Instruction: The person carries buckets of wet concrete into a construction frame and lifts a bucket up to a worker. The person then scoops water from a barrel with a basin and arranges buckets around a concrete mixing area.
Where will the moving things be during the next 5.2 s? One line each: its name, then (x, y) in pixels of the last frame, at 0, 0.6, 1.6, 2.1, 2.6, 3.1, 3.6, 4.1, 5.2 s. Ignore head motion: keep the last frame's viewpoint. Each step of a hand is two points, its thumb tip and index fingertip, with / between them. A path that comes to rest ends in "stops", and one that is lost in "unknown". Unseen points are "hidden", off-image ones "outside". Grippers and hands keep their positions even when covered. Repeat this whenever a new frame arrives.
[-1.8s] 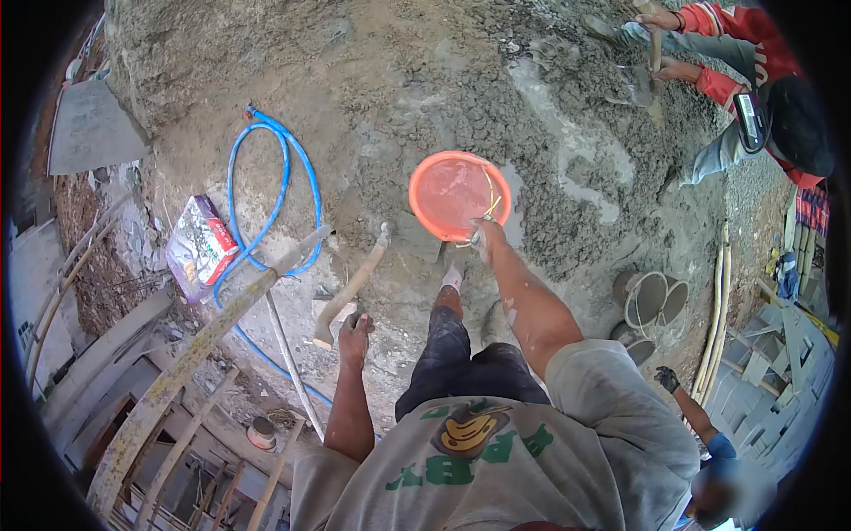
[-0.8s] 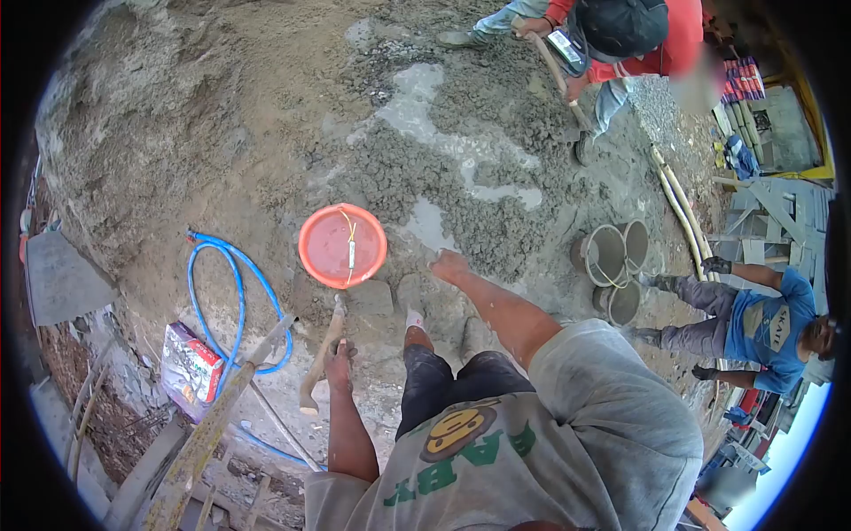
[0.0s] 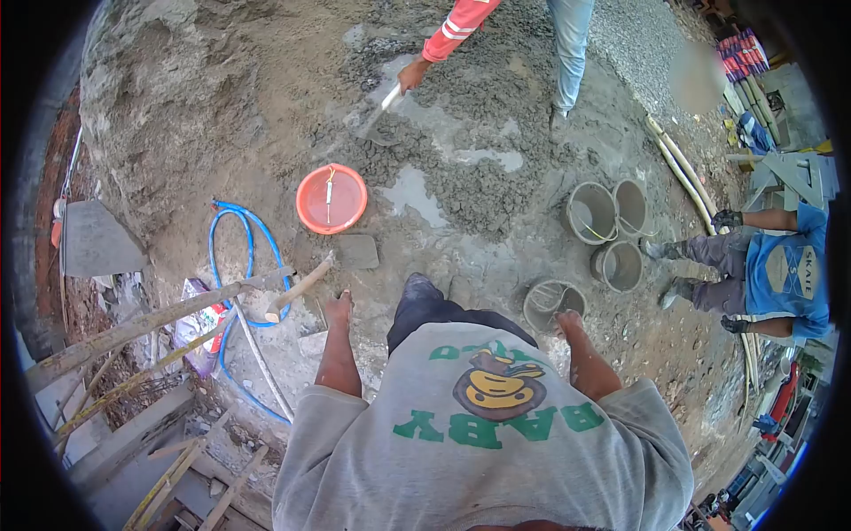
hoe with curved wooden handle: (310, 279) (310, 279) (324, 289) (329, 283) (324, 292) (313, 285) (320, 284) stops
left hand: (348, 290)/(349, 298) (347, 284)/(339, 286) (309, 304)/(315, 306) (314, 294)/(317, 297) (306, 310)/(295, 309) (297, 304)/(287, 306) (309, 303)/(302, 304) (334, 319)/(322, 316) (447, 439)/(441, 438)
right hand: (556, 316)/(558, 320) (522, 283)/(529, 286) (517, 299)/(528, 299) (513, 299)/(522, 300) (515, 302)/(528, 300) (502, 293)/(512, 292) (497, 296)/(512, 297) (519, 301)/(532, 293) (539, 315)/(544, 319)

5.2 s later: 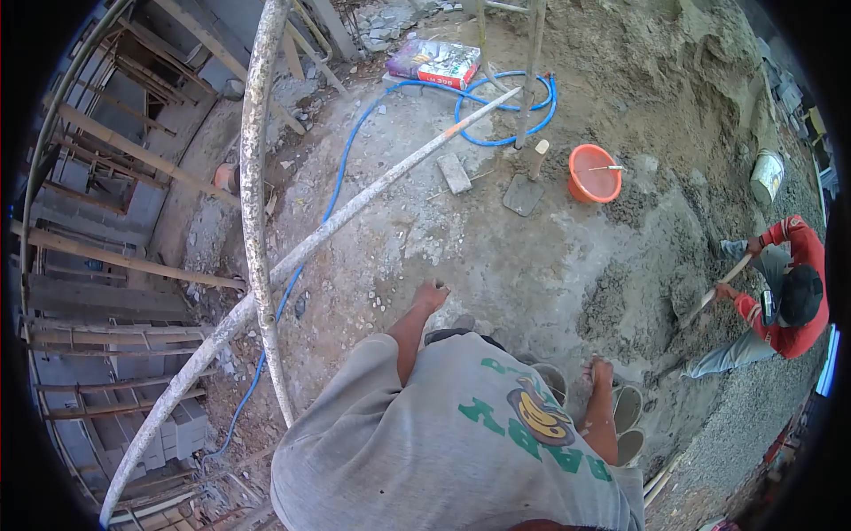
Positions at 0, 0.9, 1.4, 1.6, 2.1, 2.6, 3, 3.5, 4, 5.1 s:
left hand: (447, 290)/(439, 286) (420, 479)/(424, 479) (423, 524)/(428, 521) outside outside outside (250, 503)/(252, 502) (202, 408)/(205, 407) (186, 340)/(189, 339) (157, 228)/(160, 228)
right hand: (592, 355)/(587, 363) (481, 255)/(487, 257) (363, 450)/(367, 442) (329, 508)/(328, 496) (310, 530)/(308, 520) (263, 492)/(264, 484) (268, 449)/(271, 445) (225, 385)/(229, 385) (252, 371)/(254, 374) (173, 202)/(175, 204)

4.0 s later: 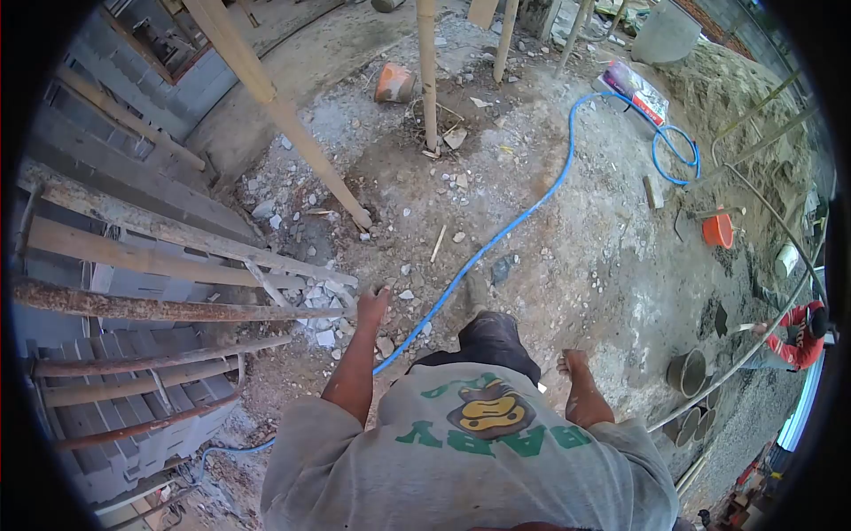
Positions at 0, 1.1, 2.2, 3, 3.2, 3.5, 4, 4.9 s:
cement-coated whitish bucket: (387, 4) (387, 4) (387, 4) (387, 4) (387, 4) (387, 4) (392, 2) outside
left hand: (385, 290)/(383, 289) (327, 75)/(328, 79) (303, 2)/(303, 6) outside outside outside outside outside
right hand: (563, 350)/(560, 354) (384, 55)/(386, 59) (374, 17)/(374, 18) outside outside outside outside (378, 16)/(375, 22)

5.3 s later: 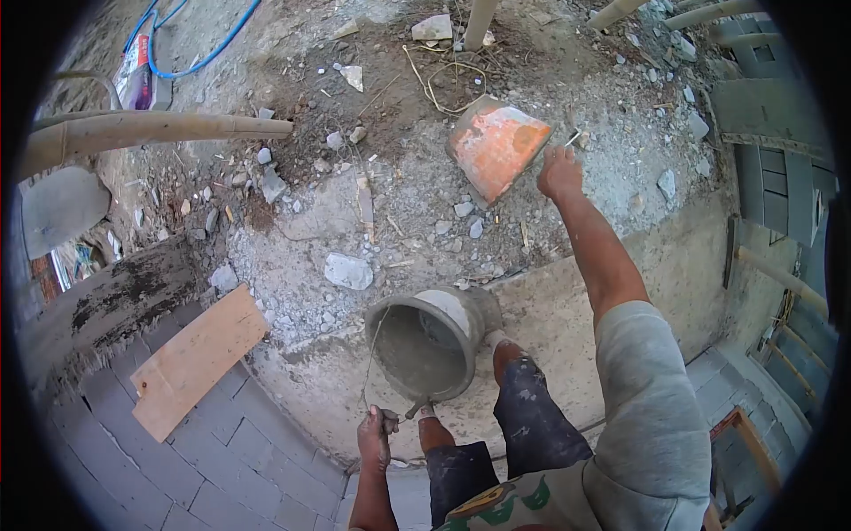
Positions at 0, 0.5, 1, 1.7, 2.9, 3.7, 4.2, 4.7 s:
cement-coated whitish bucket: (425, 345) (343, 424) (253, 485) (712, 378) hidden hidden hidden hidden
cement-coated orange bucket: (496, 146) (575, 215) (688, 388) (712, 369) hidden hidden hidden hidden
left hand: (372, 409)/(390, 420) (346, 449)/(350, 445) (243, 509)/(254, 497) unknown
right hand: (549, 171)/(553, 156) (607, 236)/(605, 230) (735, 440)/(734, 434) (768, 387)/(764, 390) (761, 113)/(762, 120) unknown

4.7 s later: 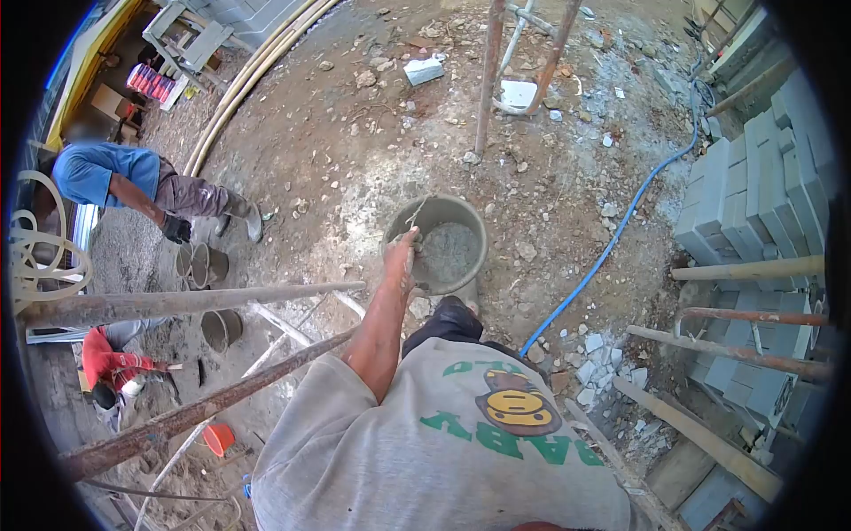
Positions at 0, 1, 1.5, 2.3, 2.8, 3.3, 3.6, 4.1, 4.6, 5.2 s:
cement-coated whitish bucket: (437, 244) (276, 163) (257, 211) (209, 223) (211, 284) (197, 332) (193, 358) (183, 389) (186, 394) (188, 406)
cement-coated orange bucket: hidden hidden hidden (301, 77) (238, 145) (246, 188) (221, 222) (207, 259) (197, 272) (203, 279)
left hand: (414, 232)/(418, 236) (258, 169)/(264, 172) (241, 208)/(244, 208) (208, 246)/(211, 244) (205, 298)/(207, 296) (201, 347)/(204, 345) (200, 377)/(201, 375) (196, 408)/(197, 406) (190, 411)/(190, 410) (189, 415)/(190, 414)
right hand: (566, 376)/(562, 381) (488, 102)/(491, 108) (420, 80)/(423, 85) (305, 70)/(308, 68) (228, 120)/(232, 116) (239, 176)/(242, 173) (220, 212)/(223, 207) (206, 243)/(207, 242) (192, 253)/(194, 249) (205, 247)/(198, 247)

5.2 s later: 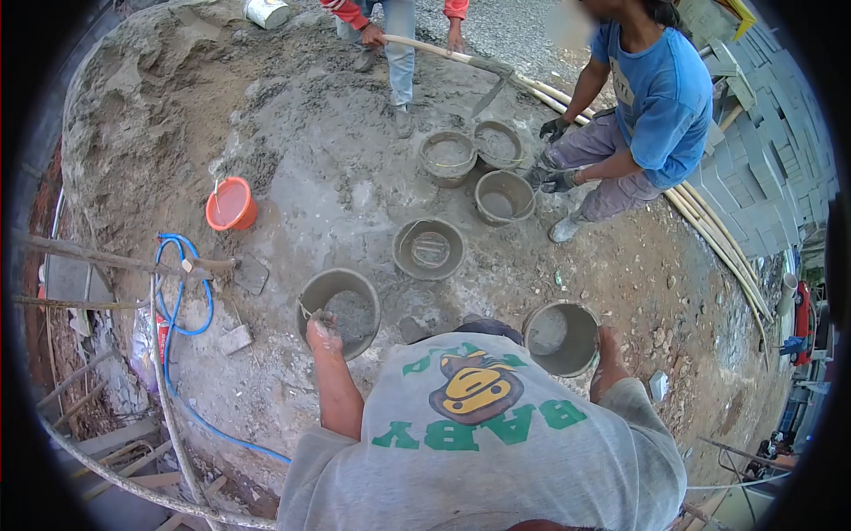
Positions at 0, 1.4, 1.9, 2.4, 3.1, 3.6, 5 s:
dark grey bucket with ribbed bottom: (428, 248) (428, 248) (428, 248) (428, 248) (428, 248) (414, 246) (302, 209)
cement-coated whitish bucket: (338, 313) (322, 339) (319, 273) (353, 194) (368, 193) stops
cement-coated orange bucket: (562, 339) (504, 246) (469, 181) (441, 161) (432, 170) stops
left hand: (315, 312)/(317, 311) (298, 344)/(301, 341) (297, 266)/(301, 267) (338, 193)/(342, 198) (342, 202)/(337, 216) (294, 224)/(296, 234) (260, 232)/(264, 237)
right hand: (598, 341)/(601, 331) (545, 217)/(539, 217) (493, 124)/(491, 124) (455, 139)/(455, 138) (449, 181)/(467, 182) (404, 237)/(403, 243) (351, 215)/(352, 219)

